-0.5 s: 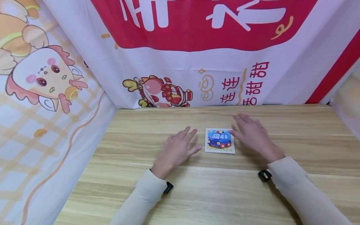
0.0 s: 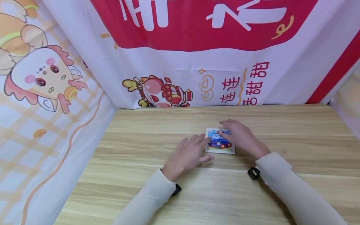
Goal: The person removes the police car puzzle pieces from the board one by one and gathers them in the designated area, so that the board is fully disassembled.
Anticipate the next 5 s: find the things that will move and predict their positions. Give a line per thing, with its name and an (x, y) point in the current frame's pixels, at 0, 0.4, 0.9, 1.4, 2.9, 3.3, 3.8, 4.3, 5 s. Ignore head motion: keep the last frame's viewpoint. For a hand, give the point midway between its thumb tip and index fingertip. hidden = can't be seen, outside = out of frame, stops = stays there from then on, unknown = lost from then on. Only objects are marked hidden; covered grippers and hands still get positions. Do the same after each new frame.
left hand: (209, 147) (217, 154) (218, 157) stops
right hand: (216, 128) (211, 130) (209, 132) stops

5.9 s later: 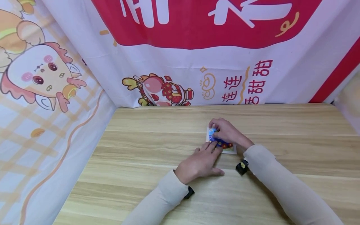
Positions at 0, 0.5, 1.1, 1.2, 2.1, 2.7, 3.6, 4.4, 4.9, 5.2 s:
light blue corner puzzle piece: (213, 132) (212, 131) (212, 131) (213, 131) (237, 119) (248, 117) stops
right hand: (208, 131) (208, 130) (210, 129) (210, 128) (234, 116) (245, 114) (246, 115) (246, 115) (244, 115) (235, 117)

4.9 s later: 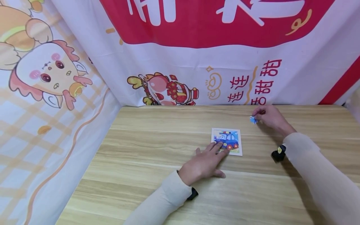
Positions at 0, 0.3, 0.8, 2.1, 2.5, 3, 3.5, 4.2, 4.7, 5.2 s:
right hand: (251, 115) (242, 118) (226, 127) (218, 133) stops

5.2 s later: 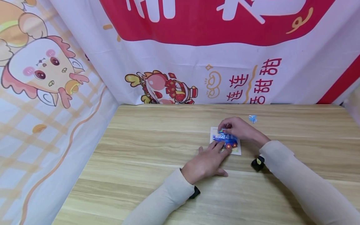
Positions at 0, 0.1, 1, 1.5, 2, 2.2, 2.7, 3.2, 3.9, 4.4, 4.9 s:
puzzle piece with police siren: (223, 131) (223, 131) (224, 132) (224, 130) (236, 127) (242, 124) (261, 119) (270, 118) stops
right hand: (218, 130) (218, 130) (219, 131) (220, 129) (232, 123) (239, 121) (258, 115) (267, 115) stops

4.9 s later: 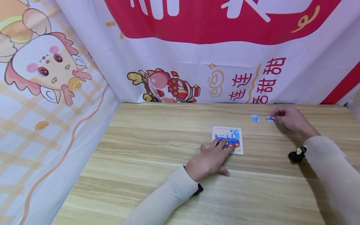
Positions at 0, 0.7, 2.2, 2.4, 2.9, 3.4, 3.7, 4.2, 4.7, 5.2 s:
right hand: (269, 117) (269, 117) (254, 118) (247, 118) (236, 122) (229, 127) (228, 130) (228, 131) stops

